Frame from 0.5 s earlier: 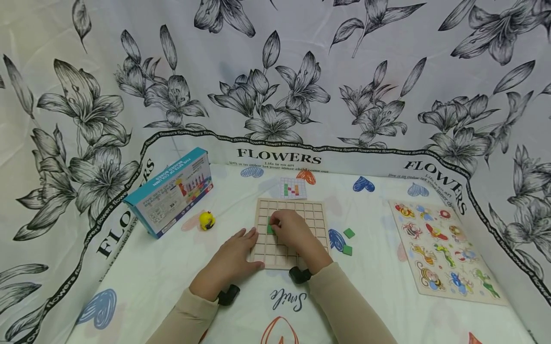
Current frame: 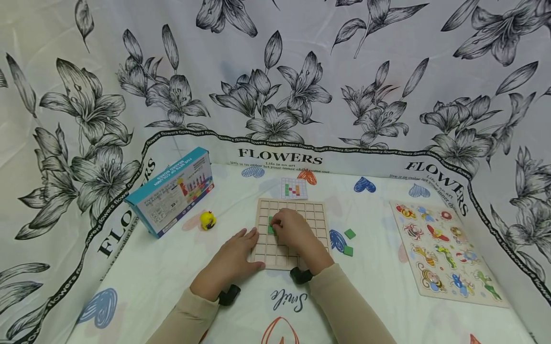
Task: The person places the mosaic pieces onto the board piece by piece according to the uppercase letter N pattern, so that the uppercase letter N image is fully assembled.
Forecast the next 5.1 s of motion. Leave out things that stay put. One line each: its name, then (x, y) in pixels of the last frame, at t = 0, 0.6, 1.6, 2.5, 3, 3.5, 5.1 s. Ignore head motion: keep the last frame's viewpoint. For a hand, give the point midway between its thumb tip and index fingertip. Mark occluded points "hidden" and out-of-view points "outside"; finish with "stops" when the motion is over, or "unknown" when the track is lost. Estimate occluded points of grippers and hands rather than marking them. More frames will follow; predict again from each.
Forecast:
green square mosaic tile: (350, 233) (350, 233) (351, 233) (272, 234) stops
right hand: (267, 227) (342, 219) (346, 234) (267, 233) (265, 238) (265, 241) (343, 251)

